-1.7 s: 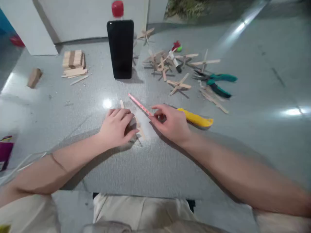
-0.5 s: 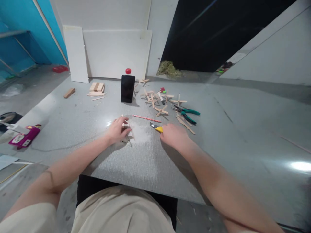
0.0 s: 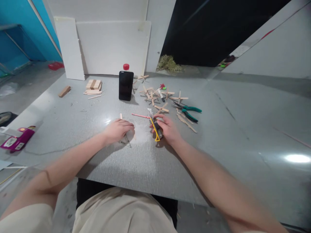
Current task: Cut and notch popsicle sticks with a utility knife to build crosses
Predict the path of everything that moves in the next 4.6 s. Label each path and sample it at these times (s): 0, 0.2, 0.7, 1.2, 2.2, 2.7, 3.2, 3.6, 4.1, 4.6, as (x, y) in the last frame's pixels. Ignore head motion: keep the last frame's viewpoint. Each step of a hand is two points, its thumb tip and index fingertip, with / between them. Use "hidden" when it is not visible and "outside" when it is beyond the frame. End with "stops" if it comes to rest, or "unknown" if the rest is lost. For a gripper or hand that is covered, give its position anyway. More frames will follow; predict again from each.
yellow utility knife: (155, 128) (157, 125) (162, 119) (156, 119) (153, 122) (151, 126) (149, 127) (148, 127) (150, 130) (148, 126)
wooden popsicle stick: (135, 131) (136, 130) (140, 128) (136, 128) (139, 127) stops
left hand: (132, 135)/(134, 128) (134, 134)/(137, 128) (136, 130)/(138, 127) (137, 131)/(137, 125) (136, 132)/(136, 133) stops
right hand: (152, 121)/(150, 120) (154, 120)/(152, 119) (155, 124)/(157, 124) (152, 130)/(150, 124) (150, 134)/(143, 124) (149, 135)/(143, 129) (147, 134)/(141, 130) (147, 134)/(140, 129) (146, 136)/(140, 131) (147, 134)/(140, 129)

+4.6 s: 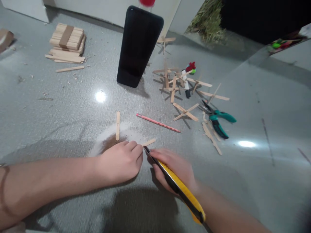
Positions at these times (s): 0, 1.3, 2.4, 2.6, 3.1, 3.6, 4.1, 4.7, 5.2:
yellow utility knife: (177, 184) (177, 186) (177, 184) (176, 184) (179, 192) (189, 187) (184, 176) (173, 172) (173, 172)
left hand: (139, 157)/(137, 156) (140, 157)/(136, 158) (138, 157)/(137, 156) (139, 156)/(136, 156) (139, 157)/(137, 157) (142, 154)/(148, 139) (140, 156)/(155, 142) (140, 153)/(157, 142) (142, 154)/(157, 143)
right hand: (157, 163)/(149, 156) (156, 164)/(147, 157) (157, 162)/(149, 156) (156, 163)/(149, 157) (158, 166)/(149, 161) (160, 168)/(158, 158) (162, 162)/(154, 153) (158, 160)/(147, 148) unknown

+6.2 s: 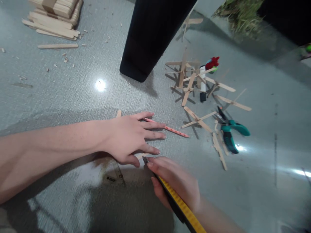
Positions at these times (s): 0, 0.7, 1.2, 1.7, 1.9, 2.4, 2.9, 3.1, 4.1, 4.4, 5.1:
right hand: (158, 176)/(148, 167) (157, 176)/(146, 168) (158, 174)/(146, 167) (157, 174)/(147, 168) (158, 174)/(146, 166) (156, 174)/(145, 166) (156, 177)/(146, 169) (158, 178)/(147, 171) (154, 176)/(146, 166) (155, 177)/(146, 168) (159, 177)/(153, 172)

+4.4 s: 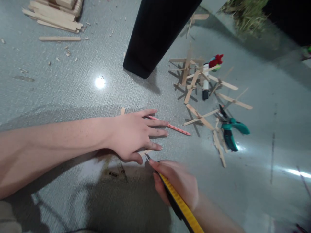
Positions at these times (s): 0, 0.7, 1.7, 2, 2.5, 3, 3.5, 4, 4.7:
yellow utility knife: (176, 198) (182, 198) (180, 198) (178, 197) (177, 197) (188, 203) (183, 201) (183, 203) (181, 200)
right hand: (158, 172)/(149, 164) (162, 173)/(156, 168) (160, 171)/(154, 169) (158, 171)/(154, 170) (157, 168)/(153, 174) (160, 169)/(159, 177) (156, 171)/(156, 180) (158, 172)/(156, 174) (157, 169)/(157, 180)

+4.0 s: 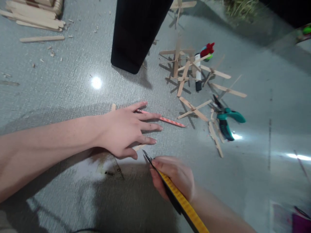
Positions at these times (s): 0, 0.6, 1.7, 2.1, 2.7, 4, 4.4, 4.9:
right hand: (153, 168)/(150, 170) (152, 165)/(153, 176) (152, 166)/(154, 177) (149, 170)/(150, 179) (151, 166)/(153, 176) (150, 160)/(163, 196) (149, 158)/(161, 193) (150, 159)/(161, 192)

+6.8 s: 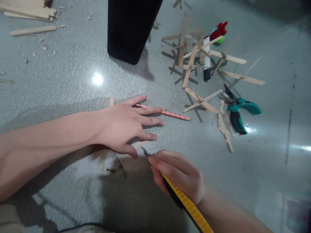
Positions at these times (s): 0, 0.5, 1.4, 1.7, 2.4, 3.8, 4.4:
yellow utility knife: (180, 195) (190, 191) (227, 183) (225, 182) (228, 183) (187, 189) (185, 188)
wooden popsicle stick: (139, 144) (139, 145) (147, 151) (147, 150) (153, 143) (149, 144) (148, 145)
left hand: (137, 155)/(155, 140) (137, 159)/(152, 138) (146, 136)/(142, 141) (145, 136)/(140, 143) (149, 134)/(144, 141) (148, 138)/(134, 142) (141, 131)/(137, 141)
right hand: (156, 169)/(144, 165) (166, 167)/(158, 164) (178, 162)/(178, 154) (175, 162)/(174, 155) (179, 159)/(178, 153) (162, 165)/(152, 161) (164, 167)/(152, 160)

